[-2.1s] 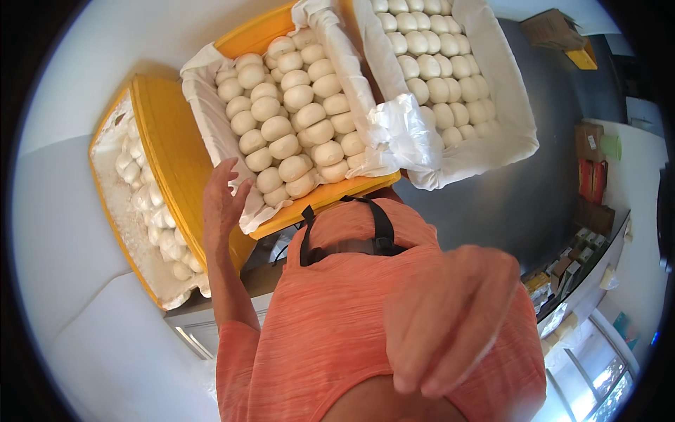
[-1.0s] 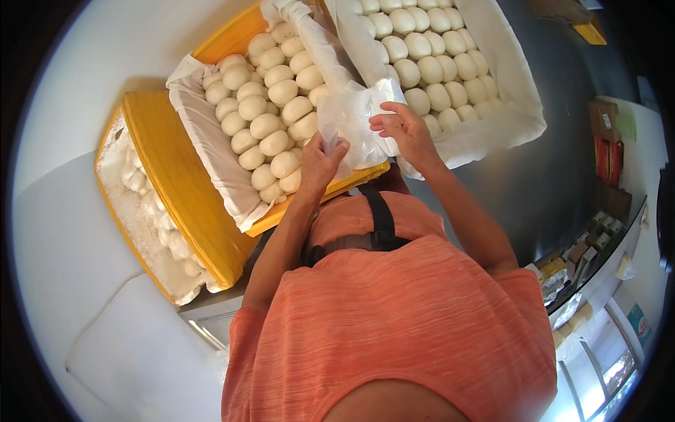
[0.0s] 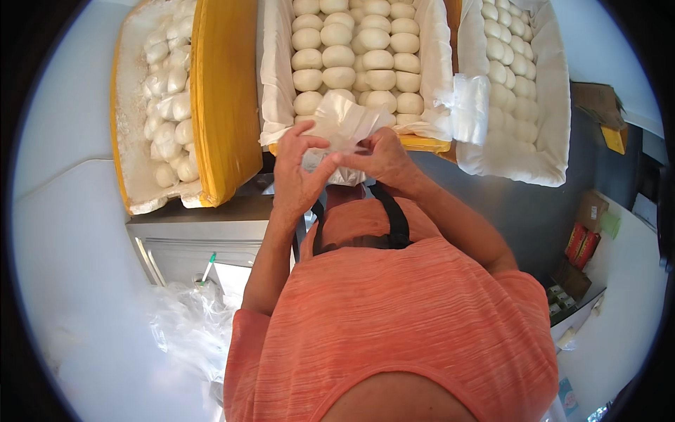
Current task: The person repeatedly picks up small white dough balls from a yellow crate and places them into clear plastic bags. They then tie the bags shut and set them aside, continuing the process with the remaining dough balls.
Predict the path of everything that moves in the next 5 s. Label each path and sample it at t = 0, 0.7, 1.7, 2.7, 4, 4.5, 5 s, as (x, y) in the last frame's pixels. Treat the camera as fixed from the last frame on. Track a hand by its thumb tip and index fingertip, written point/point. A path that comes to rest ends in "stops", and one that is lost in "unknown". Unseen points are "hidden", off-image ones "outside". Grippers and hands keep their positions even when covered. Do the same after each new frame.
clear plastic bag: (343, 132) (338, 151) (320, 110) (318, 114) (318, 127) (327, 141) (349, 172)
pair of white dough balls: (340, 109) (340, 109) (336, 67) (333, 128) (320, 131) (333, 152) (347, 185)
left hand: (328, 152)/(318, 144) (306, 144)/(303, 129) (298, 137)/(294, 137) (305, 133)/(306, 136) (266, 135)/(279, 112) (294, 139)/(287, 110) (342, 150)/(342, 133)
right hand: (344, 159)/(349, 152) (349, 142)/(356, 139) (337, 86)/(324, 66) (349, 125)/(328, 107) (331, 106)/(333, 95) (321, 127)/(306, 89) (340, 157)/(329, 114)

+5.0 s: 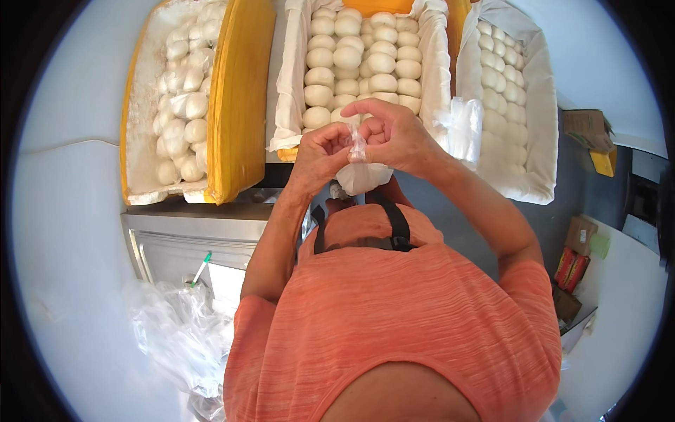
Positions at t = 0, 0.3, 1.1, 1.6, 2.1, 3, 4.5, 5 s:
clear plastic bag: (361, 169) (360, 131) (284, 150) hidden hidden hidden (179, 143) (179, 143)
pair of white dough balls: (362, 175) (361, 131) (285, 149) hidden hidden hidden (179, 143) (179, 143)
clear plastic bag: hidden hidden hidden hidden (468, 135) (434, 122) (341, 160) (350, 145)
left hand: (356, 149)/(356, 134) (312, 141)/(317, 147) (221, 140)/(215, 130) (286, 70)/(276, 43) (431, 122)/(434, 109) (414, 100)/(412, 104) (310, 177)/(306, 181) (334, 145)/(331, 129)
right hand: (356, 151)/(348, 115) (393, 135)/(392, 126) (351, 154)/(346, 132) (471, 138)/(467, 140) (486, 141)/(485, 141) (503, 140)/(511, 138) (365, 148)/(376, 150) (351, 161)/(362, 159)

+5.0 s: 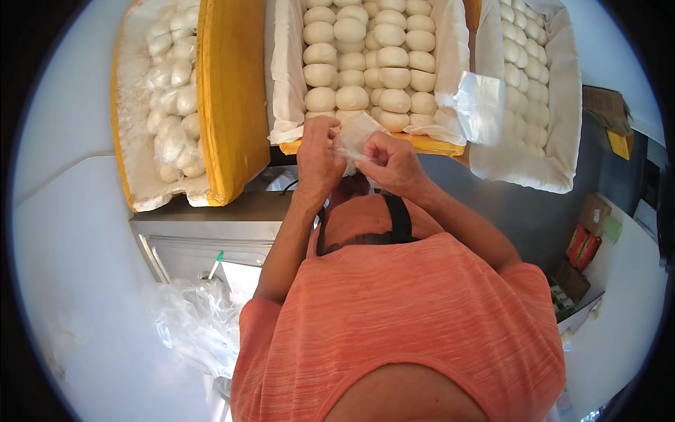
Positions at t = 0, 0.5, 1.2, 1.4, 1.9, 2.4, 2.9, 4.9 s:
clear plastic bag: (356, 140) (340, 191) (335, 191) (337, 166) (330, 130) (346, 119) (344, 116) hidden
pair of white dough balls: (352, 101) (349, 107) (354, 89) (368, 85) (343, 146) (342, 125) (338, 135) hidden
left hand: (339, 140)/(335, 124) (306, 174)/(302, 168) (297, 165)/(295, 168) (288, 139)/(287, 153) (337, 164)/(328, 178) (301, 141)/(299, 133) (298, 158)/(286, 115) (169, 97)/(146, 81)
right hand: (359, 159)/(371, 157) (349, 134)/(339, 106) (364, 103)/(349, 98) (371, 90)/(351, 71) (345, 141)/(337, 122) (393, 147)/(397, 136) (334, 140)/(337, 119) (536, 287)/(528, 281)

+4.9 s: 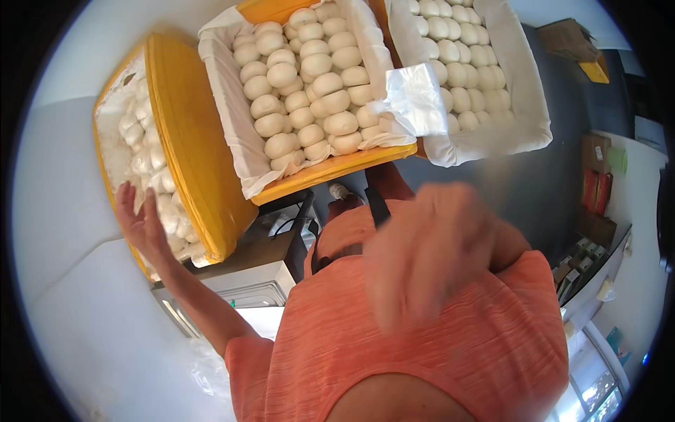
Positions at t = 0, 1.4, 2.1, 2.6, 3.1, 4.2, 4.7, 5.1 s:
clear plastic bag: hidden (311, 94) (259, 211) (254, 205) (246, 219) (262, 231) (241, 224) (291, 194)
pair of white dough balls: (271, 151) (271, 151) (271, 151) (271, 151) (274, 151) (303, 125) (285, 205) (298, 188)
left hand: (144, 192)/(124, 184) (277, 101)/(276, 97) (286, 212)/(282, 204) (273, 213)/(255, 202) (265, 233)/(257, 229) (245, 217)/(243, 218) (296, 226)/(291, 224) (280, 193)/(283, 195)
right hand: (433, 284)/(413, 282) (384, 103)/(384, 94) (292, 217)/(300, 207) (290, 174)/(302, 173) (287, 162)/(279, 146) (305, 119)/(317, 102) (295, 197)/(281, 175) (300, 163)/(322, 153)

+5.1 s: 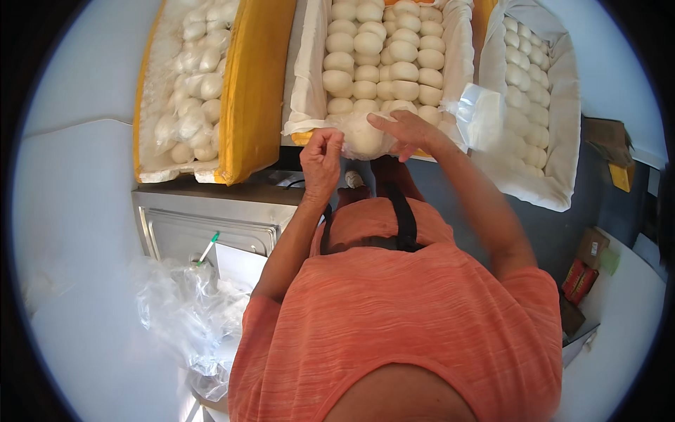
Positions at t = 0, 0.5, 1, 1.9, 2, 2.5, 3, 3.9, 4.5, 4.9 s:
clear plastic bag: (361, 135) (353, 113) (346, 124) (367, 147) (366, 143) (358, 162) (336, 168) (181, 71) stops
pair of white dough balls: (364, 136) (351, 113) (342, 125) (366, 150) (365, 147) (354, 166) (333, 168) (181, 71) stops
clear plastic bag: hidden hidden hidden hidden hidden hidden hidden (474, 123) (489, 115) (465, 108)
left hand: (340, 134)/(341, 138) (308, 98)/(310, 100) (292, 94)/(288, 80) (349, 124)/(346, 84) (327, 119)/(325, 92) (324, 142)/(316, 101) (283, 184)/(275, 163) (425, 89)/(430, 69) (491, 118)/(485, 119) (444, 86)/(440, 90)
right hand: (371, 118)/(385, 123) (400, 117)/(403, 117) (404, 118)/(403, 116) (341, 125)/(339, 98) (358, 120)/(359, 98) (355, 144)/(335, 121) (332, 168)/(328, 151) (497, 134)/(498, 134) (488, 123)/(490, 130) (523, 144)/(532, 146)

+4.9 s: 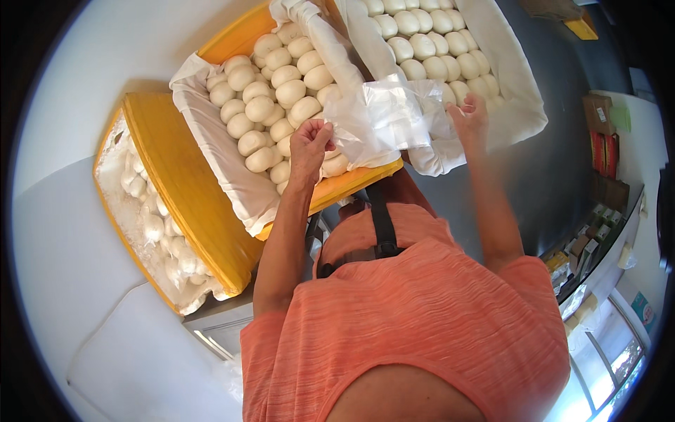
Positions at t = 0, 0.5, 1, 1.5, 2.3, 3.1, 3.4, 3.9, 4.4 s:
clear plastic bag: (364, 124) (263, 206) (265, 259) (292, 233) (296, 235) (303, 244) (295, 220) (291, 220) (268, 214)
pair of white dough balls: hidden hidden (301, 195) (301, 195) (332, 153) (332, 146) (312, 163) (307, 213) (257, 222)
left hand: (329, 122)/(330, 127) (225, 229)/(224, 217) (239, 285)/(237, 280) (279, 253)/(280, 252) (278, 249)/(270, 248) (270, 250)/(268, 255) (266, 226)/(267, 234) (279, 238)/(285, 245) (227, 236)/(236, 238)
right hand: (453, 102)/(463, 98) (345, 132)/(346, 122) (277, 244)/(277, 241) (299, 210)/(307, 207) (332, 162)/(324, 154) (335, 146)/(327, 134) (338, 142)/(314, 136) (304, 202)/(303, 187) (319, 185)/(319, 185)

